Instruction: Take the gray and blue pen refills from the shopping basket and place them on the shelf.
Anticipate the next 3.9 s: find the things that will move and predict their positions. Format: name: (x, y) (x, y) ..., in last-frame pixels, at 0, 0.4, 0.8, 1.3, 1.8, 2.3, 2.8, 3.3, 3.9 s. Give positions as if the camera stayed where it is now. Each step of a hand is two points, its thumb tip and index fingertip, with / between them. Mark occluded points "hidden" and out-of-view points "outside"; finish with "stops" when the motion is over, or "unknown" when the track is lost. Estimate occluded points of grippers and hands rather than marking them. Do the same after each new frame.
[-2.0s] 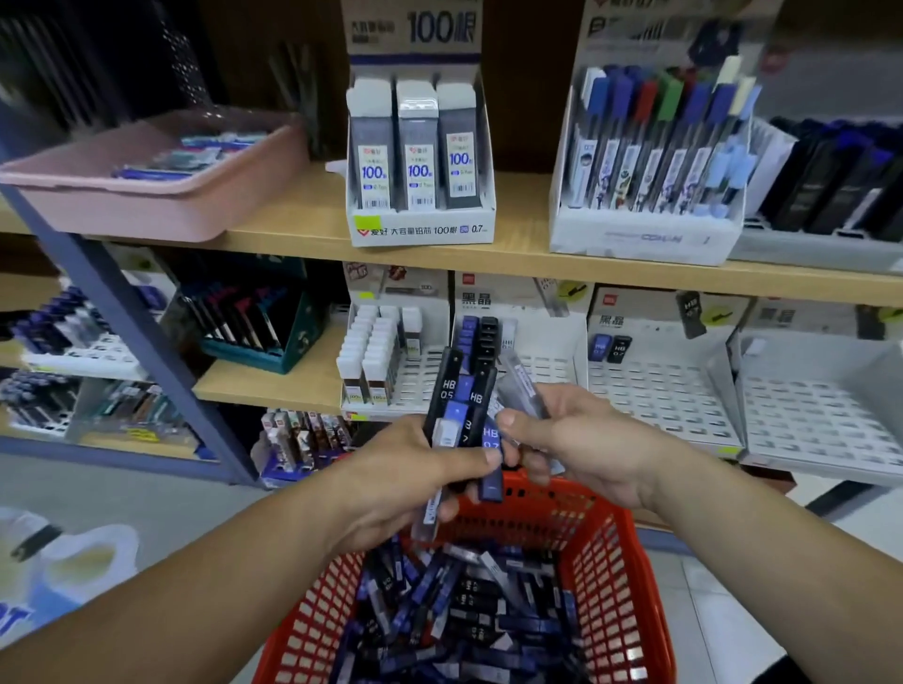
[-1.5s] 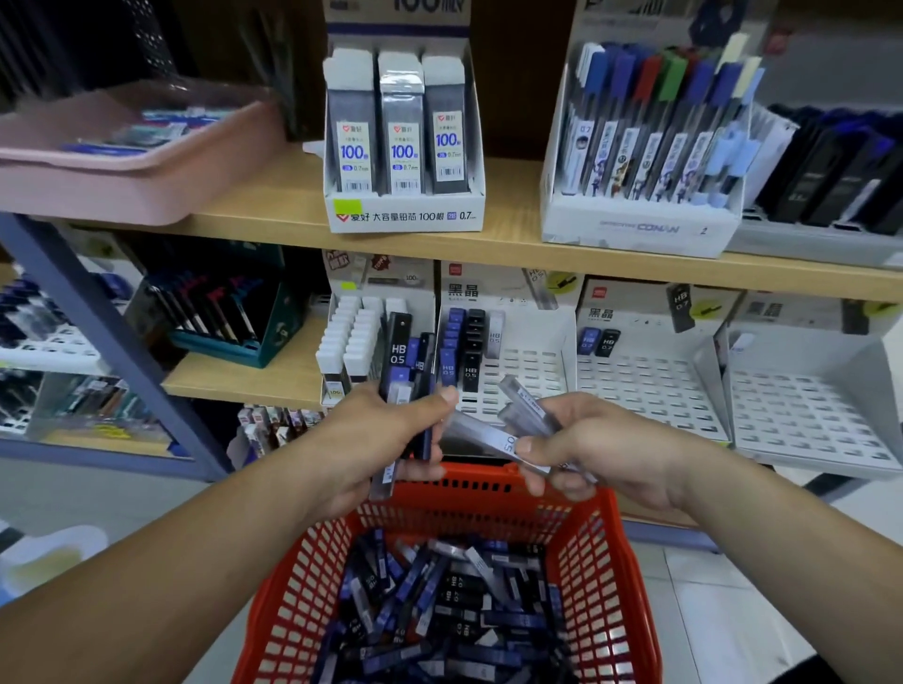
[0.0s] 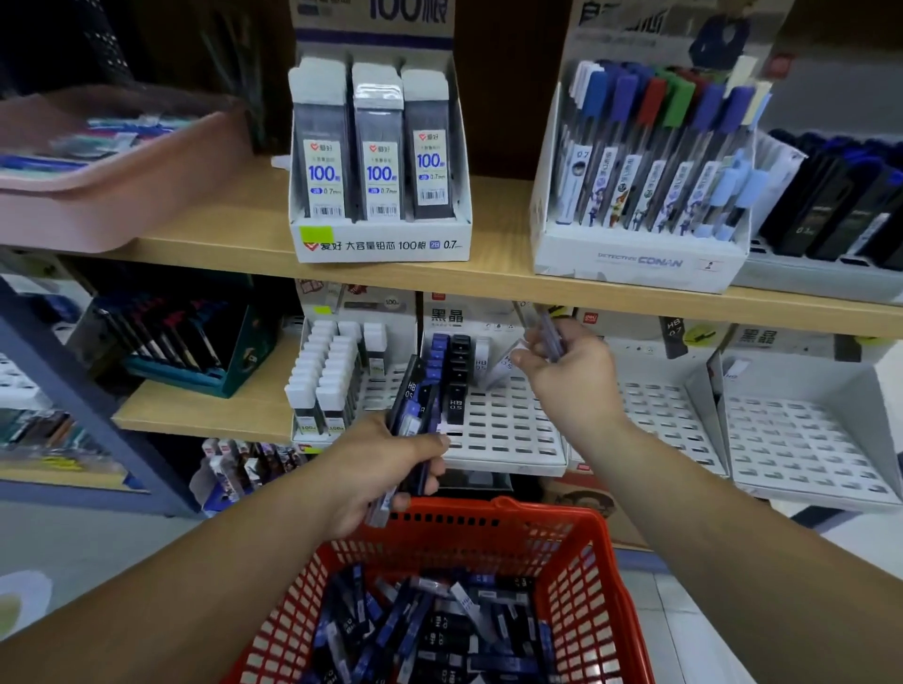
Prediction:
gray refill case: (502, 367) (489, 368) (493, 364) (484, 376) hidden hidden hidden hidden hidden
gray refill case: (547, 334) (517, 337) (532, 329) (507, 346) (493, 362) (528, 343) (492, 372) (470, 382) (538, 366)
black refill case: hidden hidden hidden hidden (456, 397) (491, 370) (462, 400) (454, 414) hidden
blue refill case: hidden hidden (424, 423) (429, 431) (427, 431) (425, 431) (423, 431) (419, 425) (482, 409)
black refill case: hidden hidden hidden hidden (427, 412) (414, 420) (402, 427) (399, 426) hidden
blue refill case: (410, 400) (405, 397) (401, 395) (408, 396) (420, 385) (408, 395) (397, 404) (388, 408) (453, 395)
black refill case: (405, 392) (405, 384) (390, 383) (396, 386) (404, 375) (402, 397) (384, 393) (375, 394) (438, 376)
gray refill case: (389, 487) (389, 481) (374, 485) (381, 481) hidden hidden hidden (349, 501) (409, 492)
left hand: (447, 443)/(438, 439) (448, 436)/(440, 435) (437, 420)/(422, 420) (439, 420)/(433, 418) (461, 427)/(440, 409) (446, 424)/(432, 428) (440, 449)/(413, 430) (432, 449)/(408, 433) (490, 446)/(473, 427)
right hand: (515, 350)/(525, 346) (491, 355)/(497, 351) (503, 344)/(511, 336) (489, 369)/(493, 363) (452, 388)/(475, 399) (500, 359)/(511, 348) (473, 394)/(490, 391) (463, 401)/(472, 394) (498, 392)/(501, 387)

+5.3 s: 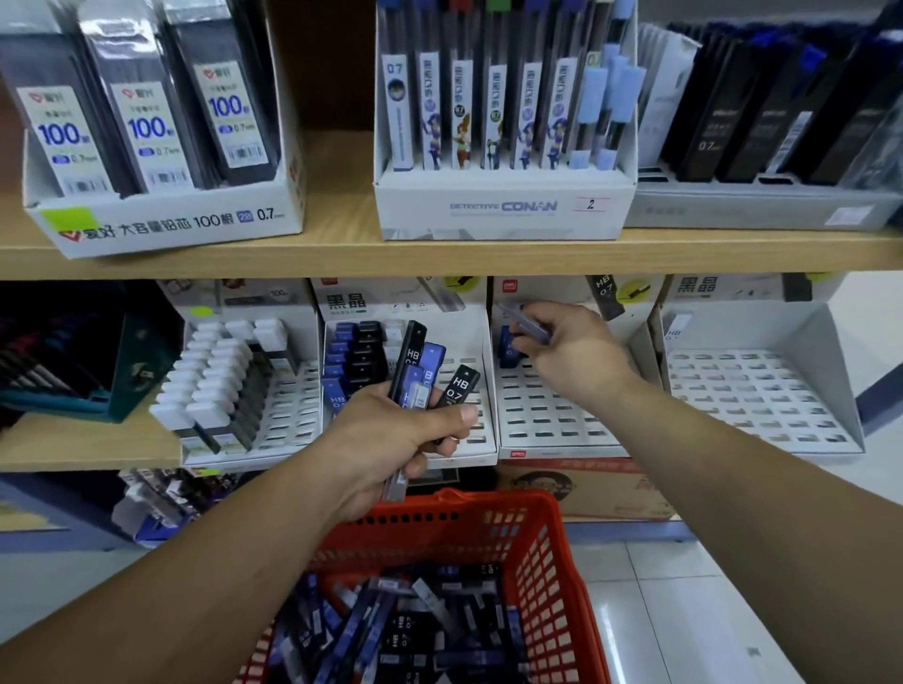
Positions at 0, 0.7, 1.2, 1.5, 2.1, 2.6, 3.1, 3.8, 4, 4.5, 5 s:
gray refill case: (532, 327) (598, 322) (577, 315) (560, 322) (507, 338) (517, 332) (402, 318) (334, 366) (320, 380) (370, 338) (401, 347)
black refill case: (454, 394) (542, 372) (539, 344) (537, 348) hidden hidden hidden (516, 353) stops
blue refill case: (425, 372) (517, 364) (483, 376) (480, 375) (458, 396) (437, 401) (355, 381) (320, 412) stops
black refill case: (408, 360) (497, 349) (471, 364) (465, 363) (445, 369) (340, 388) (247, 398) (251, 417) (251, 421) (299, 419) (363, 415)
gray refill case: hidden hidden hidden hidden hidden hidden hidden (209, 508) (208, 512) (298, 450) hidden
left hand: (477, 414)/(453, 407) (549, 390)/(529, 397) (510, 411)/(480, 406) (516, 409)/(487, 405) (504, 408)/(489, 428) (389, 428)/(359, 449) (288, 442)/(262, 442) (263, 469)/(277, 472) (261, 469)/(278, 471) (333, 473)/(304, 472) (310, 446)/(307, 451)
right hand: (521, 345)/(511, 340) (559, 361)/(559, 344) (551, 336)/(551, 325) (550, 336)/(537, 323) (466, 359)/(478, 377) (464, 344)/(472, 359) (375, 346)/(383, 342) (337, 387)/(339, 391) (326, 394)/(334, 398) (332, 374)/(329, 371) (368, 387)/(386, 378)

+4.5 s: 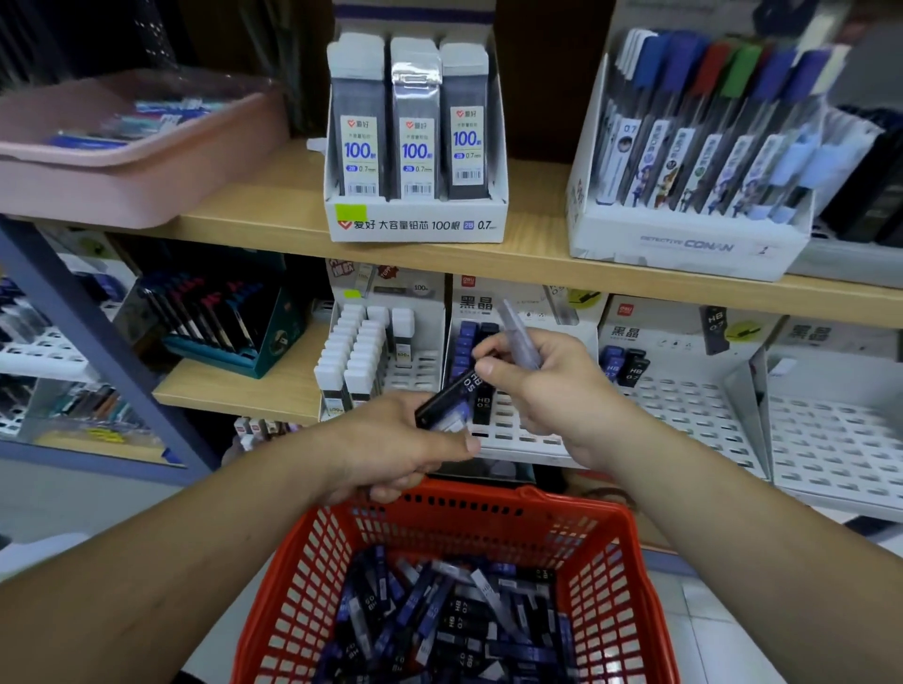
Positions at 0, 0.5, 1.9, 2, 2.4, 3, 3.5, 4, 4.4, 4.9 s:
gray refill case: (519, 337) (539, 349) (559, 363) (560, 367) (583, 374) (601, 362) (577, 367) (602, 370) (613, 347) (555, 337)
black refill case: (451, 396) (498, 403) (488, 411) stops
blue refill case: hidden (423, 400) (429, 411) (440, 395) (454, 400) (463, 409) hidden hidden hidden hidden
gray refill case: (451, 422) hidden (503, 421) (504, 414) (525, 420) (535, 404) (538, 392) (522, 370) (543, 372) (529, 369)
left hand: (482, 445)/(452, 441) (448, 421)/(444, 425) (438, 386)/(456, 416) (448, 385)/(456, 389) (452, 401)/(467, 390) (468, 400)/(465, 384) (528, 383)/(532, 383) (480, 345)/(500, 356) (496, 383)/(494, 388) (474, 390)/(468, 368)
right hand: (482, 363)/(479, 360) (502, 380)/(525, 373) (525, 385)/(527, 385) (532, 383)/(538, 385) (559, 385)/(557, 387) (572, 374)/(580, 373) (554, 370)/(553, 390) (569, 384)/(570, 386) (571, 360)/(586, 359) (539, 353)/(545, 347)

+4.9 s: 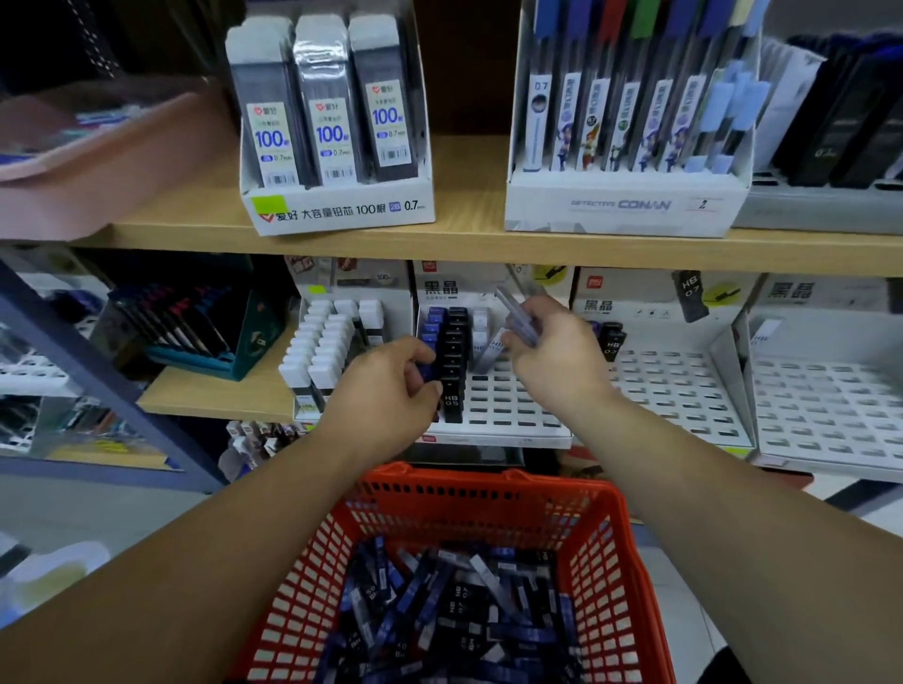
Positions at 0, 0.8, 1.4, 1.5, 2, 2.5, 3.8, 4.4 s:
gray refill case: (518, 316) (491, 391) (542, 379) (543, 376) (530, 366) (502, 369) (485, 365) (488, 359)
gray refill case: hidden (472, 378) (481, 372) (470, 359) (438, 381) (446, 357) (473, 379) (478, 380)
left hand: (437, 377)/(431, 355) (450, 343)/(462, 346) (463, 398)/(464, 396) (457, 384)/(456, 387) (441, 375)/(435, 343) (433, 347)/(422, 335) (460, 362)/(470, 361) (470, 377)/(481, 358)
right hand: (504, 334)/(507, 327) (452, 423)/(452, 415) (517, 329)/(478, 360) (522, 337)/(488, 353) (518, 353)/(486, 353) (513, 360)/(519, 350) (494, 354)/(480, 343) (502, 353)/(487, 338)

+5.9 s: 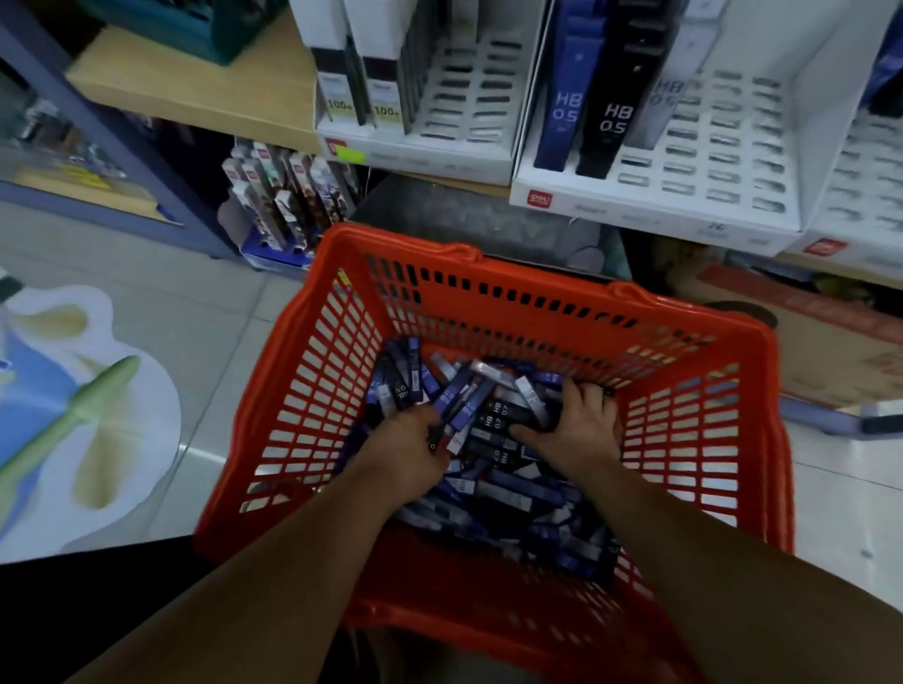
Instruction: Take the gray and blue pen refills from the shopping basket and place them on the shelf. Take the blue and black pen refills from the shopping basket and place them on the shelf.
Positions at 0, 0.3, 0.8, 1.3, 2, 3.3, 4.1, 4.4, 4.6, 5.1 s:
bunch of gray refill cases: (533, 401) (525, 399) (542, 386) (574, 414) (607, 444) (589, 428) outside outside outside outside
bunch of blue and black refill cases: hidden hidden hidden hidden (494, 414) (483, 400) outside outside outside outside
gray refill case: hidden hidden hidden hidden hidden hidden (847, 207) (873, 159) outside outside
left hand: (445, 450)/(443, 424) (424, 459)/(416, 425) (441, 418)/(421, 389) (463, 417)/(448, 369) (508, 436)/(506, 400) (494, 428)/(476, 409) outside/(684, 132) (811, 62)/(737, 136) outside/(808, 15) outside/(869, 85)
right hand: (512, 424)/(563, 382) (507, 415)/(542, 387) (537, 399)/(541, 400) (564, 433)/(560, 442) (593, 456)/(579, 461) (576, 442)/(564, 462) (852, 310)/outside outside unknown

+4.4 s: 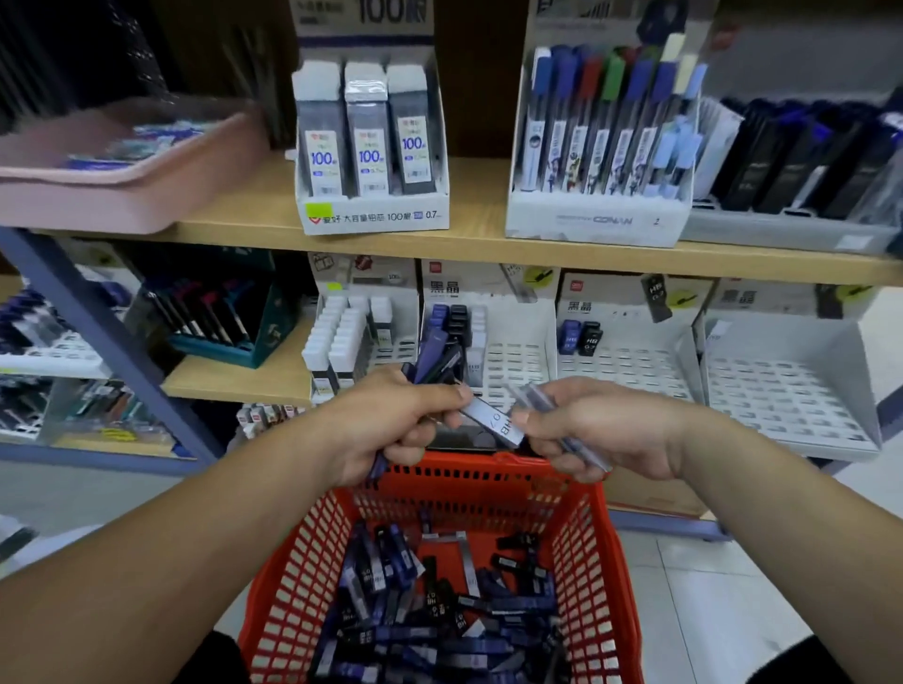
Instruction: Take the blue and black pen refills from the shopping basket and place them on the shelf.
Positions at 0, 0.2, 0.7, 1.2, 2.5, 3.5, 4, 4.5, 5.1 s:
bunch of gray refill cases: (560, 429) (589, 380) (623, 370) (661, 382) (656, 324) (654, 339) (624, 326) (614, 327) (605, 324)
bunch of blue and black refill cases: (426, 378) (439, 346) (491, 347) (532, 368) (508, 366) (521, 360) (517, 383) stops
gray refill case: (490, 419) (504, 380) (547, 351) (595, 381) (619, 336) hidden hidden hidden hidden
blue refill case: hidden hidden hidden (580, 371) (549, 369) (579, 347) (583, 338) (575, 343) (574, 340)
left hand: (468, 395)/(453, 417) (476, 370)/(470, 379) (535, 365)/(525, 374) (571, 394)/(556, 404) (535, 383)/(530, 396) (557, 362)/(562, 363) (541, 369)/(550, 380) (535, 371)/(546, 382) (537, 380)/(552, 386)
right hand: (506, 420)/(530, 438) (561, 304)/(562, 389) (566, 323)/(565, 352) (609, 364)/(605, 354) (635, 329)/(634, 323) (603, 339)/(597, 330) (589, 334)/(597, 331) (580, 339)/(585, 334) (573, 325)/(576, 321)

